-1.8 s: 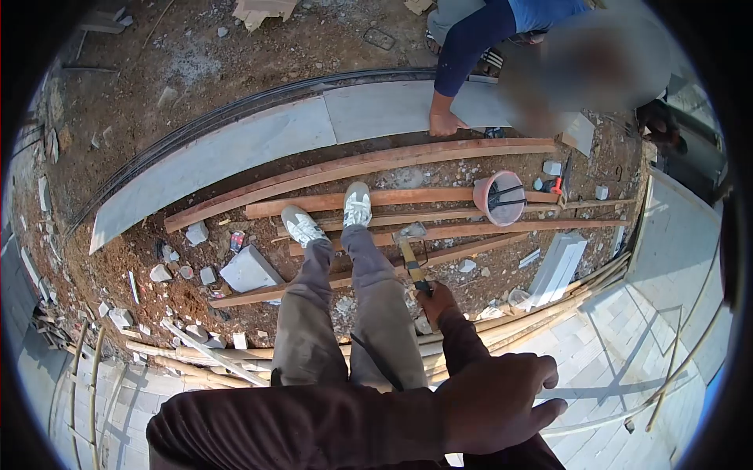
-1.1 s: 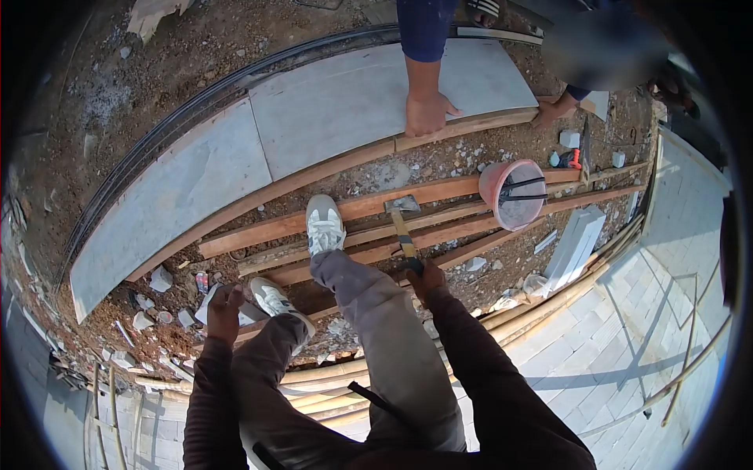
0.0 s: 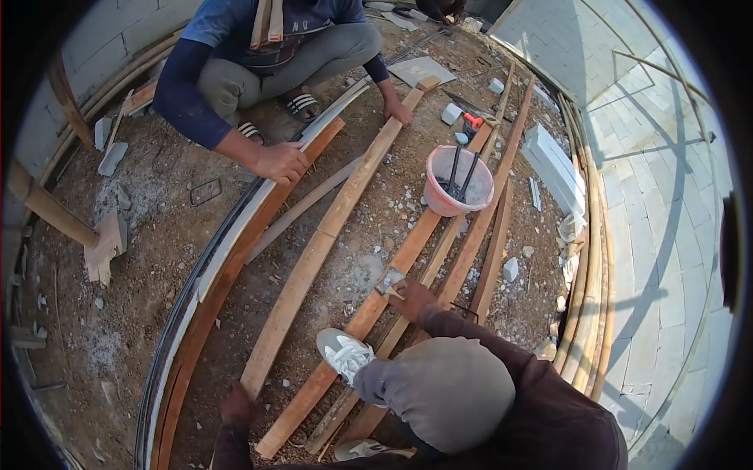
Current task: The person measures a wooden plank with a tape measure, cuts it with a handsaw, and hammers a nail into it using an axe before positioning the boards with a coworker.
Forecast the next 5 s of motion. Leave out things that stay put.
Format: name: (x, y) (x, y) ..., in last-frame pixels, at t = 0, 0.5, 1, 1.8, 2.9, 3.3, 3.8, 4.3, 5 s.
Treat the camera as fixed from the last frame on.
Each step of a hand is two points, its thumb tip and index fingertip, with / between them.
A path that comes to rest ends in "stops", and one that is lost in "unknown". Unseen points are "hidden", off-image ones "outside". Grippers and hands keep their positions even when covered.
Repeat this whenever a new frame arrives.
long thick wooden beam: (315, 253) (309, 303) (324, 367) outside (236, 394) (245, 394) (260, 388) (255, 397) (299, 340)
left hand: (257, 401)/(236, 386) (268, 433)/(242, 414) unknown
right hand: (386, 298)/(400, 287) (317, 269)/(309, 277) unknown

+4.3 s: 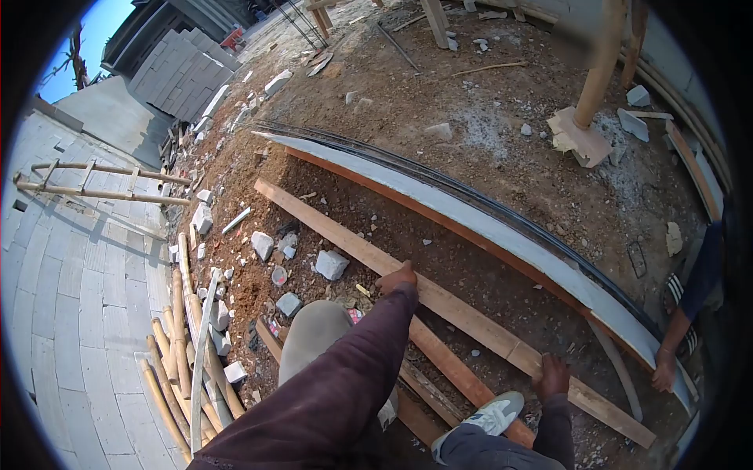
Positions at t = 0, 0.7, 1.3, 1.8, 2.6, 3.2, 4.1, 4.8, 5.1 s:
long thick wooden beam: (453, 309) (498, 356) (459, 321) (459, 321) (459, 321) (459, 321) hidden hidden hidden
long white board panel with wooden batten: (518, 244) (518, 244) (525, 281) (483, 276) (478, 264) (499, 296) (533, 319) (549, 337) (531, 315)
left hand: (409, 263)/(384, 284) (394, 265)/(401, 276) (394, 216)/(406, 217) (409, 266)/(397, 267) (422, 281)/(417, 283) (412, 289)/(410, 293) (405, 286)/(407, 290) (398, 263)/(405, 272) (396, 263)/(399, 272)
right hand: (536, 380)/(544, 361) (535, 381)/(543, 364) (598, 362)/(595, 353) (581, 379)/(577, 370) (592, 385)/(577, 385) (573, 395)/(565, 400) (586, 396)/(570, 402) (583, 397)/(569, 404) (574, 410)/(569, 415)

